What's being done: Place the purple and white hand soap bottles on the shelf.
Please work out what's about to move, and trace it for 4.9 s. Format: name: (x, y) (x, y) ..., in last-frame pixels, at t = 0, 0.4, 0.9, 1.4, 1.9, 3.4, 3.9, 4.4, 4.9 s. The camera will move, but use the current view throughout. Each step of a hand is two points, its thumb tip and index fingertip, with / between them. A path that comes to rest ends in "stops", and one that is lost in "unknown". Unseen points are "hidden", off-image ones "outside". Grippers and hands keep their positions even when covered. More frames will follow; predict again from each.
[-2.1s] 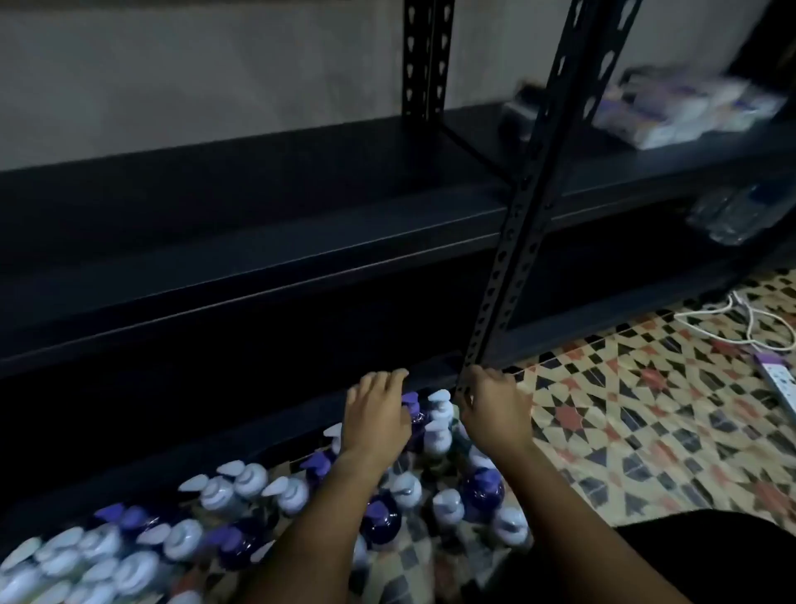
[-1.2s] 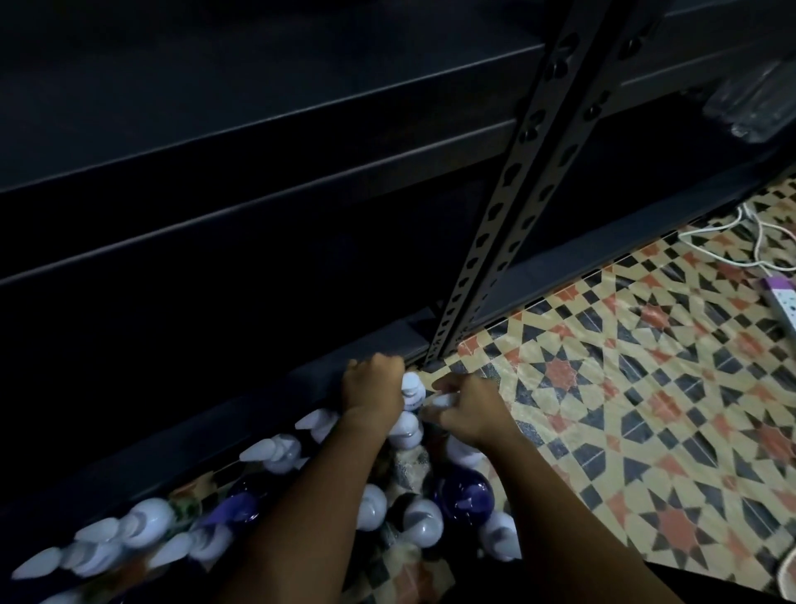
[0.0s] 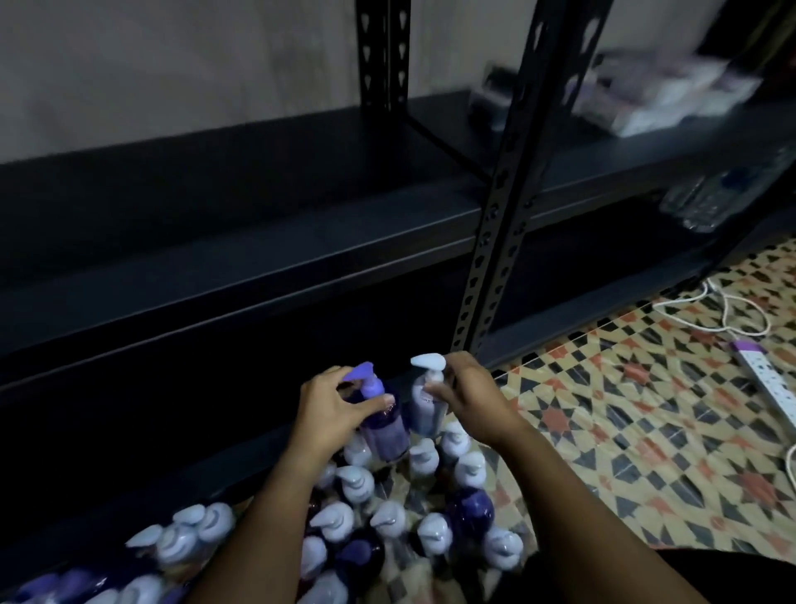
purple hand soap bottle: (383, 423) (353, 496) (307, 602) outside (324, 592) (290, 538) (210, 287) (255, 127) (313, 69)
white soap bottle with blue-green label: (428, 403) (431, 492) (416, 588) (409, 600) (402, 570) (420, 498) (410, 264) (376, 121) (385, 92)
left hand: (389, 402)/(374, 381) (350, 396)/(355, 422) (363, 528)/(313, 484) (340, 536)/(324, 475) (326, 512)/(332, 500) (342, 531)/(293, 431) (274, 258)/(198, 157) (312, 124)/(247, 53) (348, 113)/(302, 46)
right hand: (427, 381)/(436, 376) (431, 399)/(419, 415) (354, 550)/(397, 466) (377, 597)/(393, 504) (386, 533)/(388, 444) (378, 499)/(407, 434) (360, 253)/(403, 178) (339, 123)/(377, 66) (350, 93)/(385, 51)

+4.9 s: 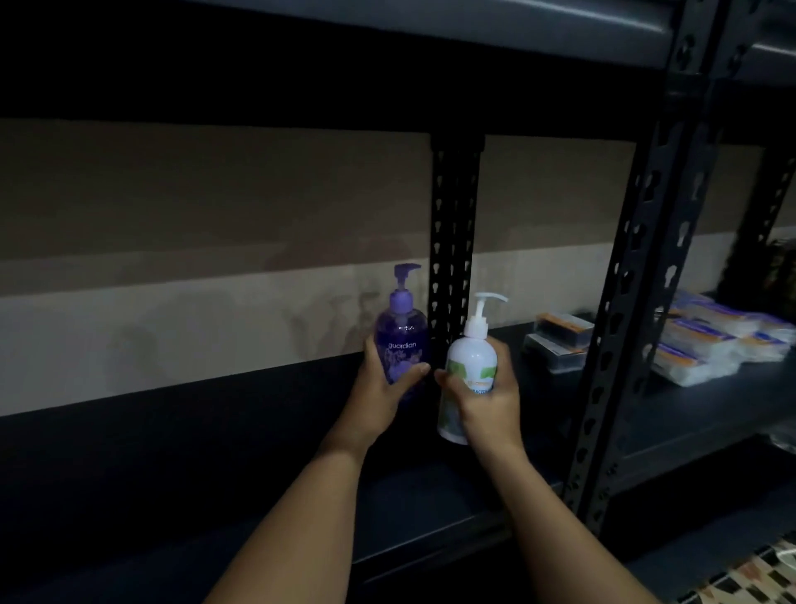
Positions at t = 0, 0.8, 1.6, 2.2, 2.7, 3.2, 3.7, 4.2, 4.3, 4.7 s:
purple hand soap bottle: (402, 342) (419, 307) stops
white soap bottle with blue-green label: (469, 380) (465, 385) (460, 383) (370, 388) (342, 346) (308, 337) (300, 335) (300, 334) (296, 334) (293, 334)
left hand: (427, 372)/(394, 324) (446, 347)/(409, 308) (400, 380)/(387, 353) (316, 466)/(332, 428) (320, 458)/(332, 421) (320, 446)/(327, 410) (316, 443)/(327, 410) (284, 431)/(286, 397) stops
right hand: (436, 372)/(465, 342) (434, 379)/(460, 344) (429, 378)/(461, 346) (344, 421)/(368, 358) (318, 382)/(354, 353) (284, 374)/(319, 347) (274, 369)/(311, 349) (283, 373)/(312, 354) (278, 374)/(309, 355) (273, 378)/(307, 357)

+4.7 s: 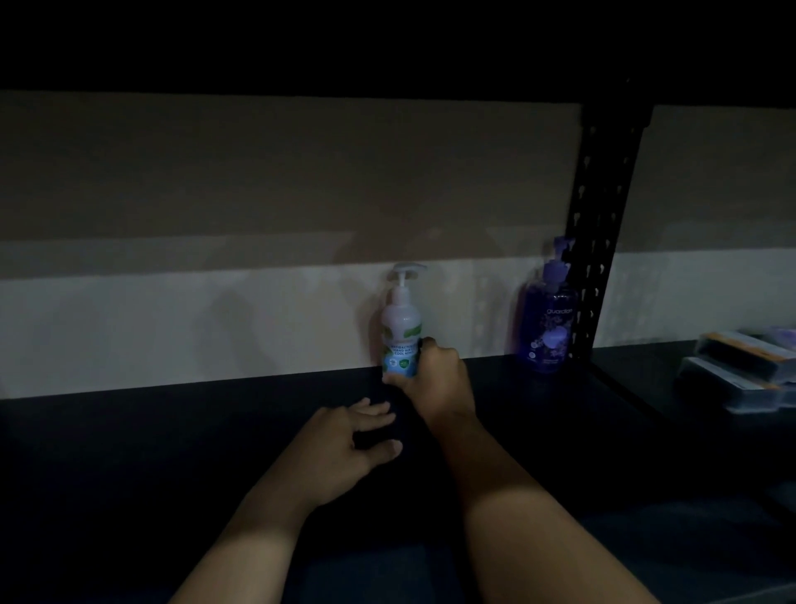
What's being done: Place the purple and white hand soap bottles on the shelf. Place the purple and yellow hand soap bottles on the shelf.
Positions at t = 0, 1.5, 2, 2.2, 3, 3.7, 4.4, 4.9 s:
left hand: (398, 443)/(397, 404) outside outside outside outside unknown
right hand: (381, 380)/(416, 360) outside outside outside outside unknown

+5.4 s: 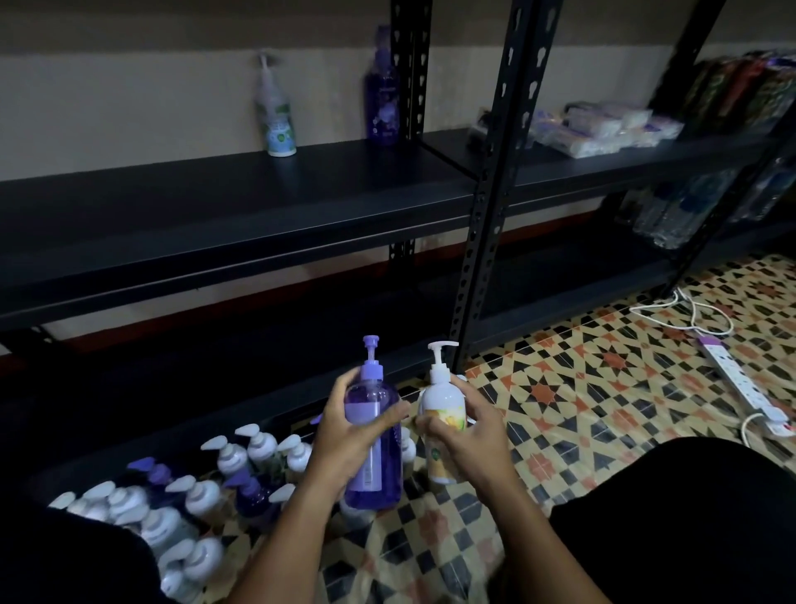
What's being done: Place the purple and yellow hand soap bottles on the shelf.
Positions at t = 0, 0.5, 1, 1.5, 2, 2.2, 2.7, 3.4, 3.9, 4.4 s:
purple hand soap bottle: (372, 438) (377, 420) (374, 412) (368, 402) (347, 325) (329, 254) (337, 148) (350, 122) (354, 101) (349, 99)
white soap bottle with yellow label: (443, 426) (449, 423) (443, 411) (430, 397) (413, 315) (415, 247) (413, 122) (411, 111) (404, 113) (405, 109)
left hand: (408, 404)/(373, 368) (386, 398)/(372, 374) (394, 405)/(367, 366) (402, 393)/(362, 350) (380, 330)/(334, 279) (363, 259)/(315, 211) (374, 153)/(322, 101) (374, 131)/(335, 87) (379, 124)/(348, 97) (371, 118)/(344, 102)
right hand: (422, 423)/(440, 379) (413, 423)/(441, 380) (418, 405)/(441, 369) (416, 388)/(434, 347) (391, 308)/(419, 273) (383, 254)/(415, 217) (398, 129)/(421, 109) (398, 118)/(418, 102) (388, 123)/(413, 96) (387, 125)/(411, 95)

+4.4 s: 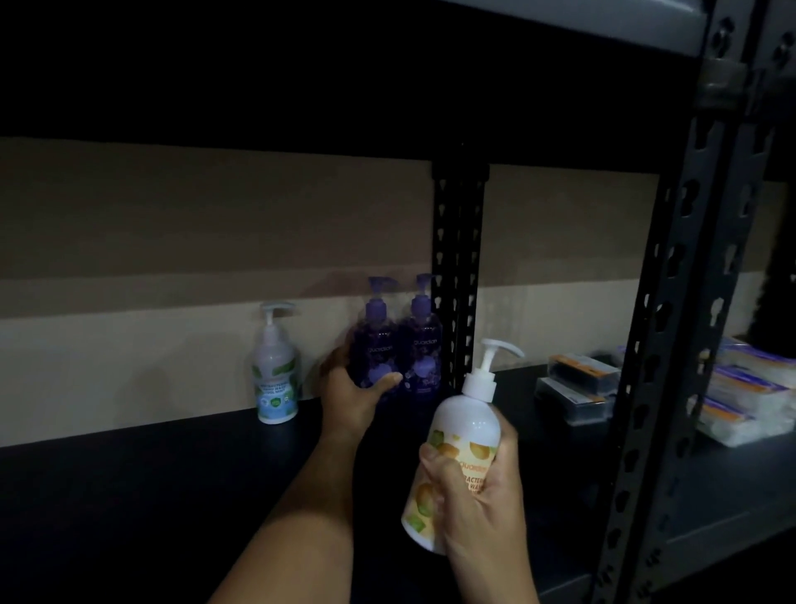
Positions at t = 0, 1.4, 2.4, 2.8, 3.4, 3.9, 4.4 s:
white soap bottle with yellow label: (455, 466) (422, 478) (73, 523) (88, 447) (88, 406) (87, 393) (94, 399)
left hand: (403, 376)/(369, 351) (359, 485)/(364, 463) outside/(37, 573) outside/(47, 519) (19, 534)/(58, 469) (34, 508)/(35, 459) (31, 506)/(25, 459)
right hand: (419, 462)/(463, 399) (391, 471)/(434, 405) outside/(134, 502) (57, 516)/(128, 458) (47, 477)/(123, 415) (53, 455)/(128, 400) (76, 460)/(127, 413)

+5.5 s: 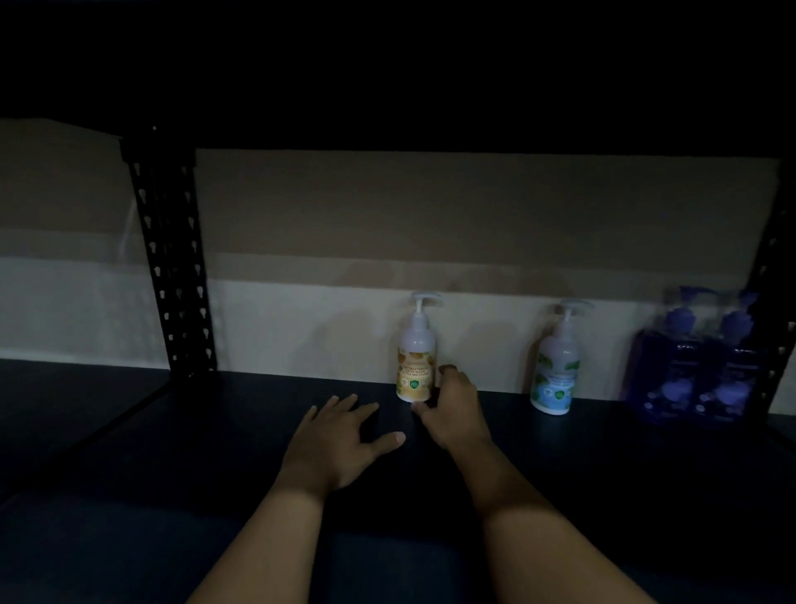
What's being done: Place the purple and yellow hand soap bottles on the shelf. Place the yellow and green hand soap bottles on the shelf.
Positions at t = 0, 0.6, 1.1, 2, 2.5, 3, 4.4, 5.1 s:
left hand: (403, 433)/(377, 399) outside/(501, 521) outside outside outside outside outside outside
right hand: (414, 407)/(436, 378) outside/(560, 558) outside outside outside outside outside outside

